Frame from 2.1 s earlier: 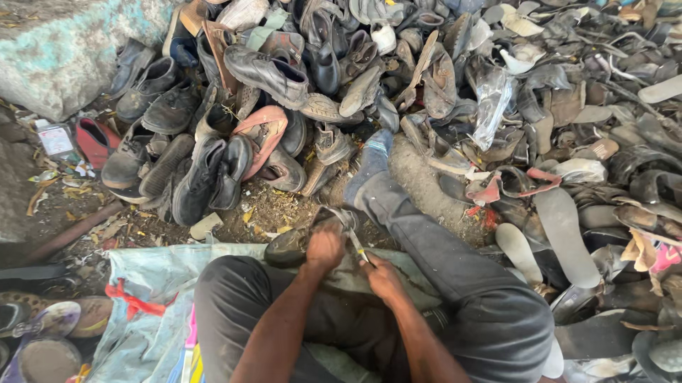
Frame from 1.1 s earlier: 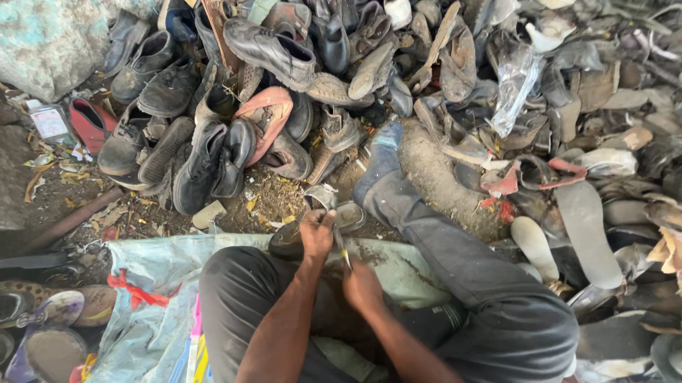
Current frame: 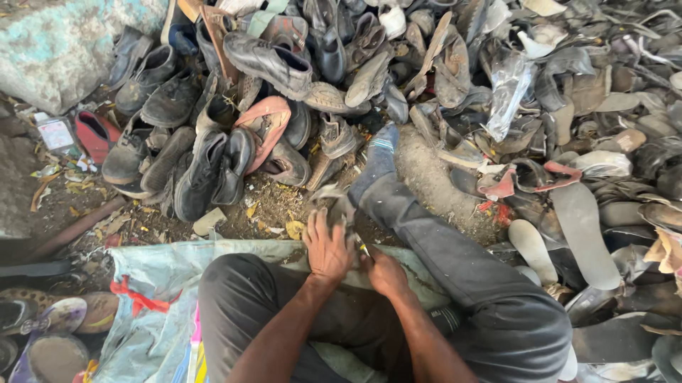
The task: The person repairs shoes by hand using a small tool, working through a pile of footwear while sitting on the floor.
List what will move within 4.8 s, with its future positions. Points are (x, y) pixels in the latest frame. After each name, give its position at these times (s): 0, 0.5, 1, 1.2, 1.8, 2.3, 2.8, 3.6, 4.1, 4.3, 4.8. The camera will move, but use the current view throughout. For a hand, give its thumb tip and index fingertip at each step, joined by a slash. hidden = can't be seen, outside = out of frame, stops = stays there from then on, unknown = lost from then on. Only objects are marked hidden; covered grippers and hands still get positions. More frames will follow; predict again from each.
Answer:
knife with yellow-banded handle: (363, 249) (357, 240) (353, 246) (352, 273) (347, 284) (352, 287) (347, 288) (343, 239) (340, 249) (353, 268) (359, 291)
dark worn shoe with pale lining: (334, 216) (333, 213) (332, 215) (333, 215) (336, 220) (342, 222) (334, 221) (304, 225) (300, 234) (295, 237) (279, 250)
left hand: (353, 237)/(341, 214) (344, 233)/(338, 230) (343, 232)/(332, 219) (344, 232)/(333, 222) (344, 230)/(336, 219) (343, 230)/(343, 227) (330, 228)/(336, 228) (322, 250)/(311, 248) (320, 256)/(307, 251) (318, 260)/(307, 255) (303, 263)/(288, 255)
right hand: (365, 256)/(365, 248) (359, 249)/(358, 241) (356, 255)/(357, 257) (355, 281)/(356, 269) (346, 297)/(347, 291) (344, 302)/(351, 294) (339, 301)/(353, 284) (353, 250)/(346, 242) (350, 258)/(351, 258) (359, 276)/(363, 277) (372, 302)/(368, 289)

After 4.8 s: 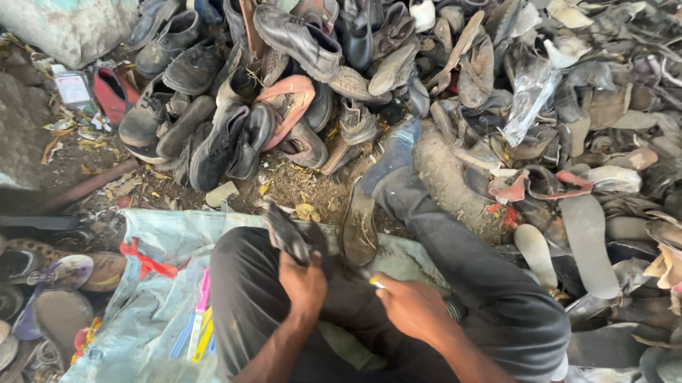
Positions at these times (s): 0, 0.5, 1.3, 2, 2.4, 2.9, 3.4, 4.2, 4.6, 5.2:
knife with yellow-banded handle: (371, 280) (376, 254) (398, 238) (393, 229) (392, 231) (374, 233) (378, 224) (382, 231) (378, 236) (389, 229)
dark worn shoe with pale lining: (294, 234) (342, 212) (316, 166) hidden hidden hidden hidden hidden hidden hidden
dark olive-brown shoe sole: (360, 223) (360, 223) (360, 223) (354, 217) (306, 216) hidden hidden hidden hidden hidden
dusty brown loafer: (304, 146) (304, 146) (304, 146) (304, 146) (304, 146) (304, 146) (322, 169) (318, 217) (321, 210) (326, 200)
left hand: (317, 248)/(303, 239) (359, 245)/(334, 214) (342, 217)/(327, 205) (349, 238)/(337, 239) (267, 236)/(283, 227) (286, 170)/(279, 167) (328, 181)/(316, 178) (272, 175)/(270, 178) (423, 166)/(418, 149) (353, 214)/(325, 205)
right hand: (384, 291)/(379, 278) (381, 268)/(380, 257) (404, 260)/(397, 252) (398, 250)/(394, 243) (397, 251)/(392, 247) (379, 253)/(379, 243) (382, 246)/(385, 234) (385, 253)/(388, 240) (381, 251)/(382, 242) (391, 252)/(394, 241)

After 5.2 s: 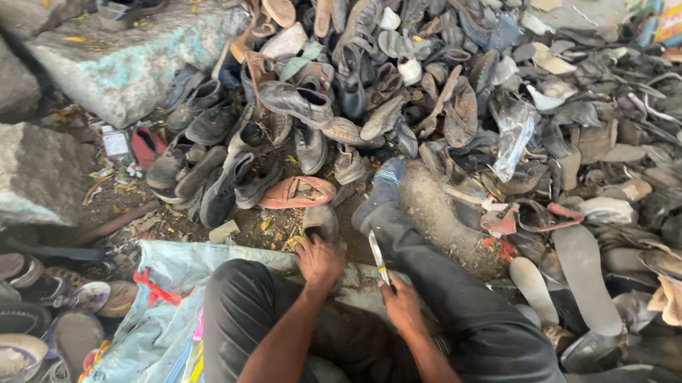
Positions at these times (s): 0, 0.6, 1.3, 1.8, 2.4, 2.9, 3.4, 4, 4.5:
knife with yellow-banded handle: (379, 261) (386, 262) (375, 259) (354, 255) (354, 261) (354, 266) (344, 263) (336, 285) (332, 294)
dusty brown loafer: (322, 232) (342, 234) (331, 238) (328, 240) (325, 241) (326, 242) (328, 239) (331, 238) (340, 240)
left hand: (344, 244)/(319, 236) (342, 250)/(339, 236) (338, 253)/(339, 249) (340, 252)/(338, 248) (340, 248)/(338, 248) (340, 247)/(340, 244) (338, 245)/(339, 244) (336, 239)/(334, 237) (336, 239)/(333, 232)
right hand: (380, 283)/(384, 273) (385, 282)/(392, 268) (379, 285)/(382, 274) (357, 270)/(362, 258) (362, 284)/(363, 262) (354, 273)/(357, 267) (346, 274)/(344, 273) (335, 287)/(335, 286) (333, 306)/(332, 302)

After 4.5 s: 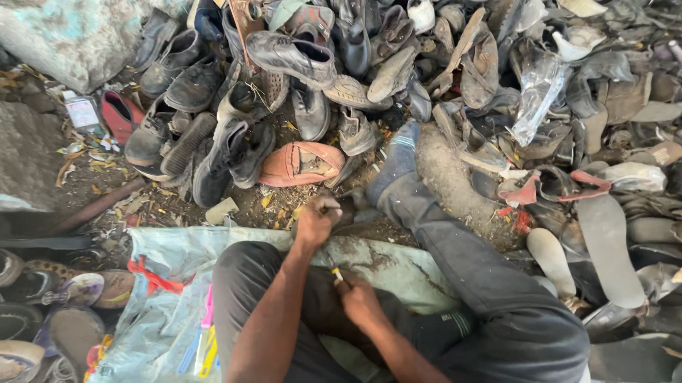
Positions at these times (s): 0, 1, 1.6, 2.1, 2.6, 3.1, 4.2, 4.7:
knife with yellow-banded handle: (335, 270) (369, 282) (364, 284) (367, 278) (361, 286) (371, 284) (375, 259) (363, 261)
dusty brown loafer: (339, 211) (352, 224) (363, 230) (369, 232) (372, 230) (372, 230) (331, 225) (329, 223)
left hand: (336, 212)/(332, 205) (364, 240)/(358, 235) (370, 243)/(370, 245) (368, 236)/(368, 240) (366, 236)/(367, 234) (370, 261)/(370, 256) (362, 223)/(359, 220) (352, 219)/(352, 218)
right hand: (336, 283)/(334, 278) (367, 294)/(368, 290) (360, 296)/(364, 288) (361, 291)/(364, 281) (353, 288)/(354, 280) (366, 300)/(363, 295) (377, 274)/(378, 261) (363, 279)/(368, 270)

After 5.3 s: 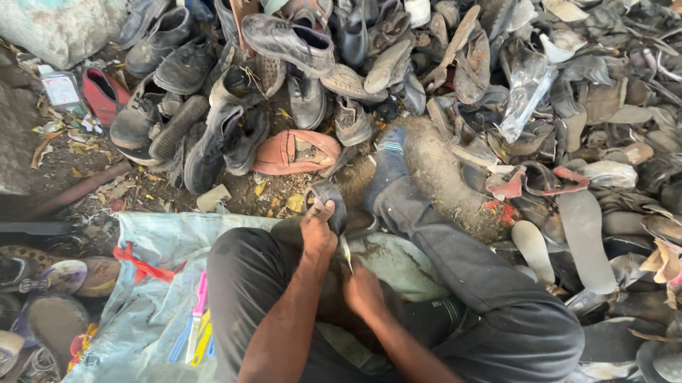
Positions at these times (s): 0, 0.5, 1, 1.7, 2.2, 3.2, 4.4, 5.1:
knife with yellow-banded handle: (346, 253) (365, 266) (361, 250) (353, 240) (338, 242) (341, 277) (339, 280) (346, 226)
dusty brown loafer: (323, 214) (331, 218) (329, 208) (332, 203) (334, 194) (341, 209) (344, 208) (326, 209)
left hand: (330, 204)/(326, 201) (333, 242)/(330, 226) (339, 226)/(335, 221) (340, 218)/(330, 217) (339, 211)/(331, 210) (345, 237)/(335, 232) (334, 202)/(340, 209) (320, 229)/(315, 227)
right hand: (347, 270)/(349, 262) (365, 285)/(368, 268) (361, 260)/(363, 247) (353, 248)/(353, 238) (339, 257)/(339, 256) (345, 287)/(343, 279) (332, 291)/(336, 282) (350, 245)/(348, 238)

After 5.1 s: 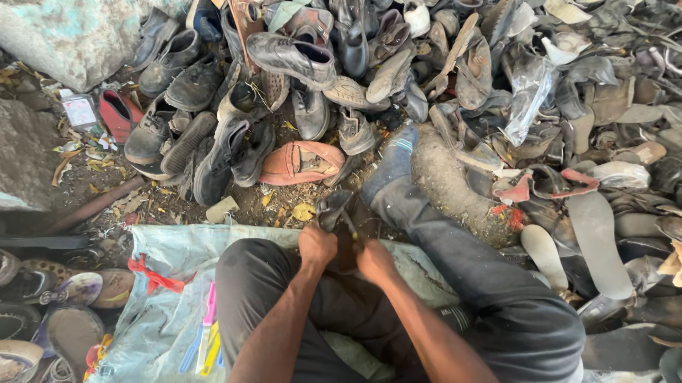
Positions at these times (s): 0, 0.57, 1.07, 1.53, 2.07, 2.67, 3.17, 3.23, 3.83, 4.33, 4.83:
knife with yellow-banded handle: (353, 233) (352, 270) (371, 300) (394, 282) (370, 254) (398, 240) (397, 239) (399, 237) (403, 236) (373, 240) (367, 253)
dusty brown loafer: (334, 216) (315, 235) (303, 250) (295, 221) (331, 210) (322, 216) hidden hidden hidden hidden hidden
left hand: (327, 236)/(323, 234) (313, 250)/(307, 244) (305, 272)/(299, 266) (333, 234)/(324, 226) (366, 254)/(340, 223) (317, 242)/(315, 228) (556, 307)/(588, 281) (567, 319)/(596, 292) (343, 234)/(337, 238) (64, 269)/(40, 264) (319, 162)/(316, 152)
right hand: (357, 251)/(355, 245) (362, 284)/(355, 268) (391, 306)/(381, 289) (393, 292)/(395, 276) (379, 277)/(374, 260) (403, 266)/(398, 251) (400, 259)/(399, 250) (402, 259)/(401, 250) (403, 261)/(404, 247) (378, 265)/(380, 250) (381, 274)/(383, 252)

